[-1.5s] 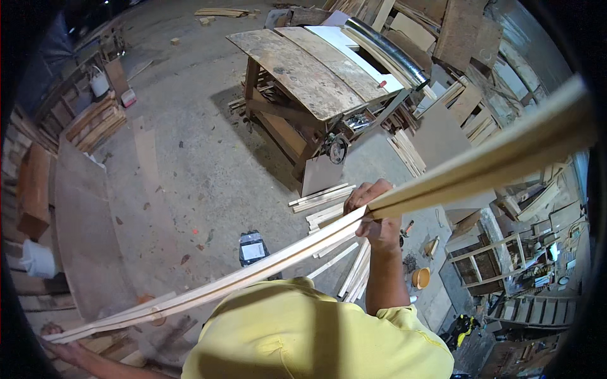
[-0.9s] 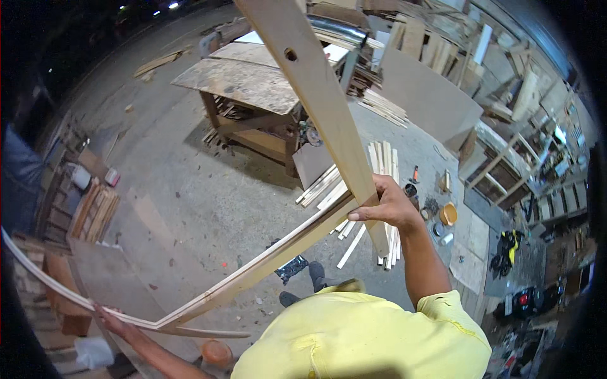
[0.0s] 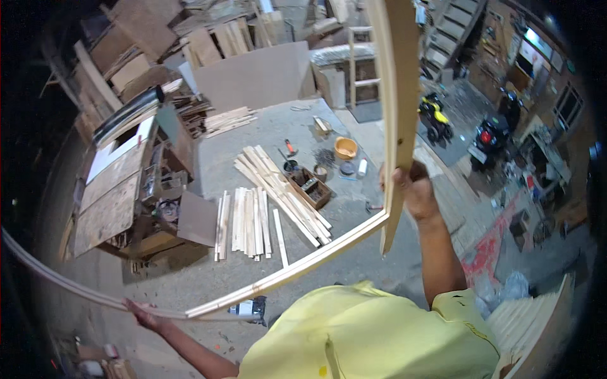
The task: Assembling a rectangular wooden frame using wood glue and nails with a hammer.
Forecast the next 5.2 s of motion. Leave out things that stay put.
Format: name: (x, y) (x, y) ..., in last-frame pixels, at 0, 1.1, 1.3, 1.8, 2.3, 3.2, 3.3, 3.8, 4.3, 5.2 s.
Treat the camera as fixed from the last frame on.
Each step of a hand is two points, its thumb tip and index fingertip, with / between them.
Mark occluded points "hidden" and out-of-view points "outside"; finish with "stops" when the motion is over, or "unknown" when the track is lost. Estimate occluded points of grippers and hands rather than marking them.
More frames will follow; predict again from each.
rectangular wooden frame: (289, 272) (457, 135) (470, 128) (472, 103) (455, 92) (416, 71) (411, 69) (387, 69) (374, 73) (370, 76)
left hand: (125, 301)/(136, 303) (363, 38)/(363, 49) (385, 39)/(387, 50) (417, 42)/(414, 50) (419, 57)/(418, 63) (385, 36)/(381, 36) (381, 36)/(378, 37) (362, 46)/(359, 47) (354, 54)/(350, 54) (353, 57)/(349, 57)
right hand: (391, 176)/(386, 175) (543, 138)/(537, 139) (544, 131)/(539, 129) (534, 112)/(531, 111) (509, 79)/(509, 78) (443, 57)/(445, 57) (437, 55)/(439, 55) (406, 56)/(407, 56) (396, 62)/(397, 61) (394, 67)/(395, 67)

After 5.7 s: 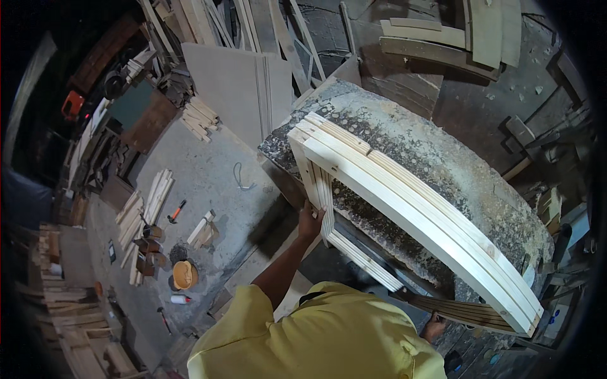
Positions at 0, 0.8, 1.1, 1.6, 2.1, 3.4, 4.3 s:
rectangular wooden frame: (362, 262) (364, 270) (349, 264) stops
left hand: (325, 208)/(314, 200) (322, 253)/(312, 245) (300, 341)/(295, 343) (292, 367)/(295, 368) outside (202, 263)/(204, 268) (159, 225)/(161, 232)
right hand: (435, 311)/(443, 312) (439, 292)/(441, 291) (419, 282)/(419, 280) (347, 291)/(349, 290) (296, 300)/(301, 298) (264, 205)/(266, 208) (240, 131)/(242, 129)

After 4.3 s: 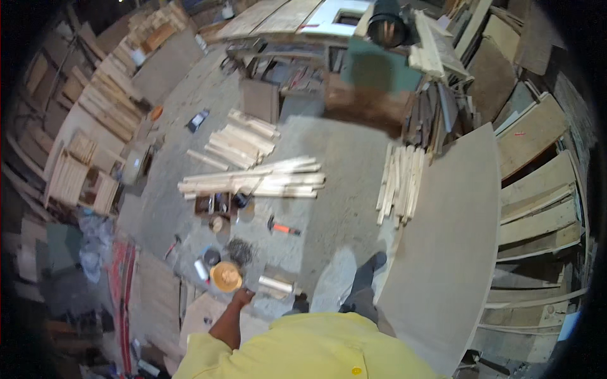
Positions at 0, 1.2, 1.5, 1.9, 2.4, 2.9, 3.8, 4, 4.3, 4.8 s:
long wooden strip: hidden (435, 41) (435, 39) (441, 45) (453, 86) (435, 80) (224, 155) (221, 176) (195, 178) (166, 162)
left hand: (255, 293)/(251, 293) (347, 153)/(344, 159) (335, 141)/(332, 147) (341, 160)/(338, 166) (445, 120)/(443, 132) (423, 140)/(417, 139) (269, 307)/(270, 308) (238, 287)/(239, 288) (212, 263)/(214, 263) (192, 287)/(199, 291)
right hand: (387, 341)/(390, 338) (444, 119)/(443, 121) (443, 81)/(444, 87) (450, 97)/(446, 104) (441, 171)/(437, 171) (434, 143)/(428, 137) (282, 165)/(288, 165) (271, 181)/(278, 181) (233, 179)/(243, 178) (188, 163)/(196, 162)

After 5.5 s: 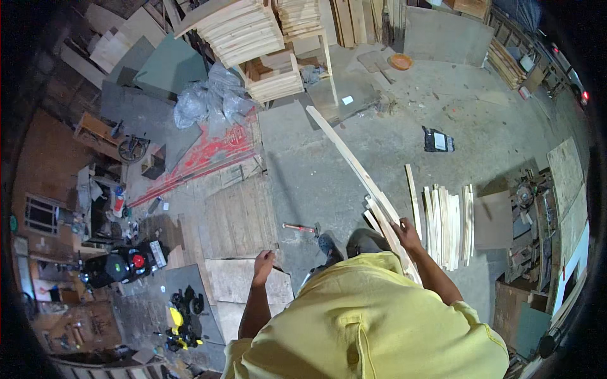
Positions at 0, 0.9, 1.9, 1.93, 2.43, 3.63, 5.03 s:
long wooden strip: (373, 189) (344, 149) (338, 195) (337, 201) (325, 230) (326, 221) (346, 227)
left hand: (274, 253)/(275, 254) (294, 144)/(292, 146) (282, 141)/(282, 141) (281, 142)/(282, 142) (279, 170)/(280, 168) (279, 179)/(276, 174) (371, 216)/(372, 216)
right hand: (392, 225)/(401, 225) (360, 173)/(369, 178) (268, 192)/(278, 199) (265, 195)/(273, 201) (257, 238)/(265, 244) (248, 238)/(255, 239) (343, 232)/(349, 234)

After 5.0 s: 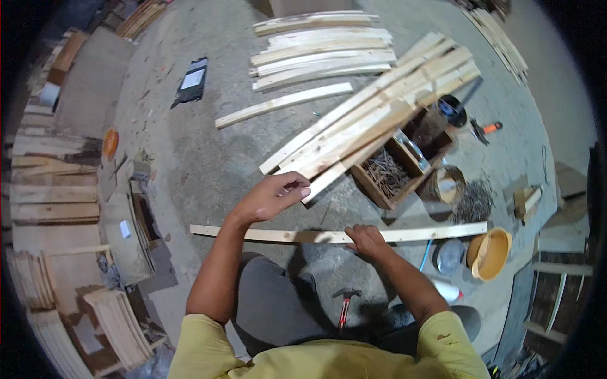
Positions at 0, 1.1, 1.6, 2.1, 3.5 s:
long wooden strip: (337, 236) (340, 246) (335, 239) (352, 233) (352, 233)
short wooden strip: (283, 100) (293, 104) (314, 114) (443, 165) (473, 240)
left hand: (304, 193)/(305, 191) (277, 112)/(276, 103) (305, 100)/(324, 113) (436, 162)/(441, 170) outside
right hand: (349, 246)/(351, 233) (346, 246)/(348, 226) (346, 246)/(348, 225) (448, 199)/(448, 180) (528, 229)/(522, 225)

